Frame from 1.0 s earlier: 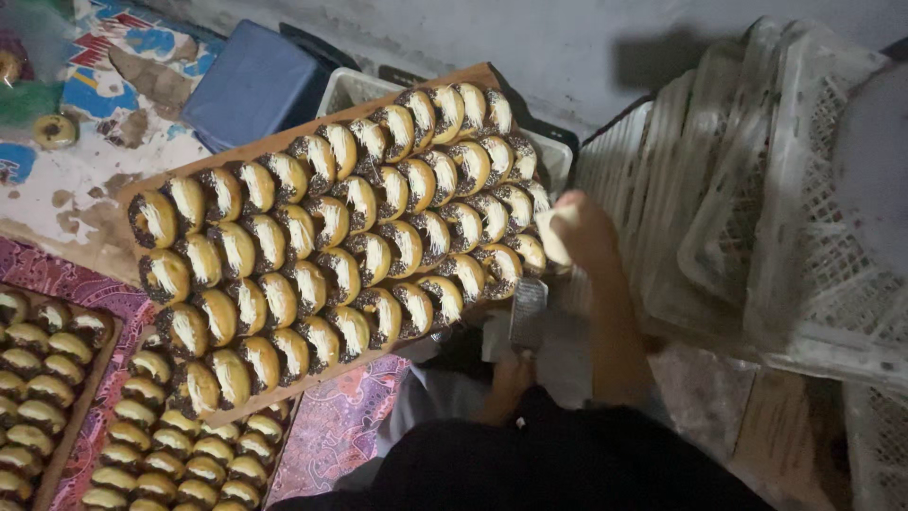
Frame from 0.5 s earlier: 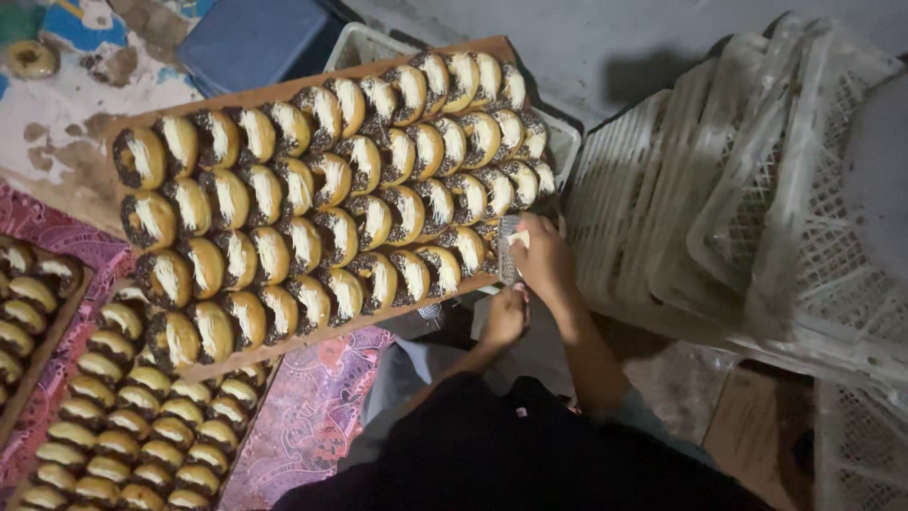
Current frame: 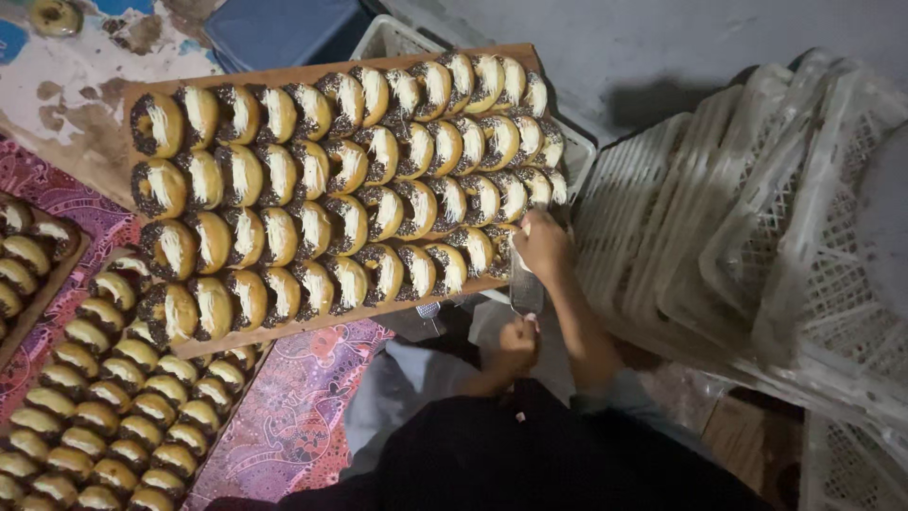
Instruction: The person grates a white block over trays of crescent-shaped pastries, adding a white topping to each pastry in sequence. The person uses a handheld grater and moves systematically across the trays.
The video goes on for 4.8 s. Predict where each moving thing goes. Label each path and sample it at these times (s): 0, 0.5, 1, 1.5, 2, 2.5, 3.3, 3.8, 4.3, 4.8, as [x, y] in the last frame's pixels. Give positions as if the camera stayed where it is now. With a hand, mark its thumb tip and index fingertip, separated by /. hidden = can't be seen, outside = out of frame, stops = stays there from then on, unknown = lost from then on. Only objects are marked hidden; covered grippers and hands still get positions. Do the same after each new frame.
white cheese block: [522, 244] [560, 245] [542, 241] [550, 238] [550, 327] [552, 306] [531, 348] [560, 361] [545, 306] [544, 299]
handheld metal grater: [525, 281] [544, 272] [537, 263] [547, 321] [446, 342] [201, 390] [132, 300] [507, 343] [529, 312] [531, 327]
wooden tray of topped pastries: [348, 196] [348, 196] [348, 196] [348, 196] [348, 196] [348, 207] [349, 172] [341, 190] stops
left hand: [531, 316]/[535, 334] [551, 310]/[554, 317] [549, 295]/[553, 308] [547, 358]/[544, 369] [439, 388]/[438, 378] [208, 372]/[235, 348] [152, 281]/[184, 267] [491, 364]/[492, 370] [530, 338]/[525, 360] [527, 357]/[523, 353]
right hand: [521, 231]/[527, 223] [560, 234]/[566, 223] [540, 231]/[546, 222] [547, 227]/[553, 215] [564, 297]/[553, 289] [562, 289]/[543, 279] [547, 327]/[534, 325] [561, 355]/[574, 342] [550, 299]/[561, 287] [552, 284]/[561, 276]

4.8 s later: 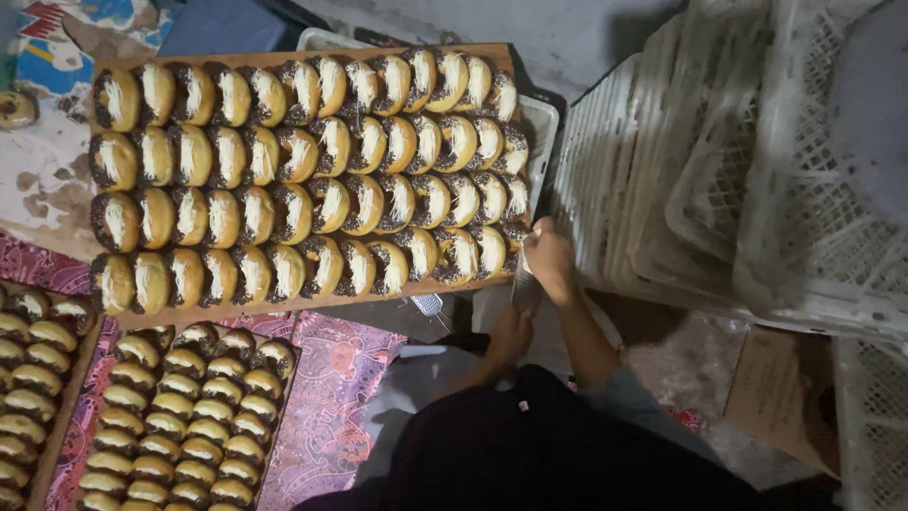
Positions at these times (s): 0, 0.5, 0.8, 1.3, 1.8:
white cheese block: [528, 251] [533, 246] [550, 297] [519, 381] [473, 362]
handheld metal grater: [525, 284] [500, 346] [452, 358] [430, 399] hidden
left hand: [527, 312]/[523, 311] [503, 369]/[498, 373] [456, 391]/[453, 392] [441, 416]/[445, 417] [480, 437]/[460, 422]
right hand: [531, 235]/[538, 226] [539, 230]/[547, 219] [549, 293]/[552, 280] [524, 378]/[516, 364] [470, 364]/[469, 346]

